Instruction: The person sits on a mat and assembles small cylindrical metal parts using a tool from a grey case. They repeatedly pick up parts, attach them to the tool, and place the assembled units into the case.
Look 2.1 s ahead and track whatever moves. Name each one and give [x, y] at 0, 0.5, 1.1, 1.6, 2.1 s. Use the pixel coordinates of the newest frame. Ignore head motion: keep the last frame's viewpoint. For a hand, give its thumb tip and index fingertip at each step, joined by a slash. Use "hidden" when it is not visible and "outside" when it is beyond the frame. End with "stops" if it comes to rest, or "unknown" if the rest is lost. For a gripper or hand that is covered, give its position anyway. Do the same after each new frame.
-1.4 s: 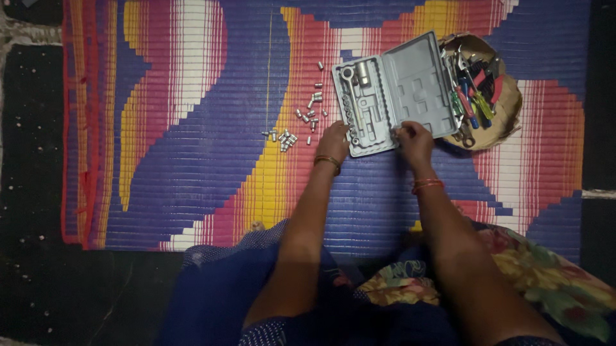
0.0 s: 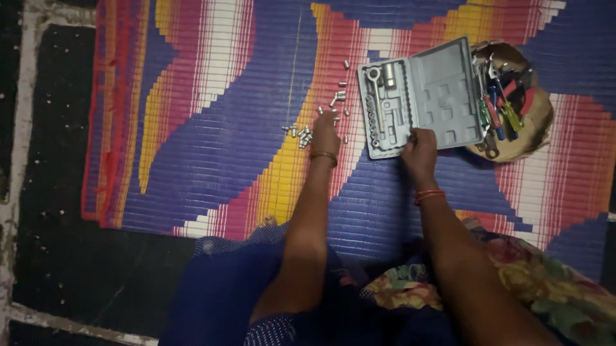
left hand: [329, 130]/[337, 116] [339, 135]/[340, 127] [344, 132]/[343, 132] [360, 135]/[357, 124] [367, 139]/[366, 125]
right hand: [410, 142]/[411, 132] [383, 153]/[382, 149] [388, 154]/[387, 151] [379, 142]/[380, 136] [368, 140]/[370, 131]

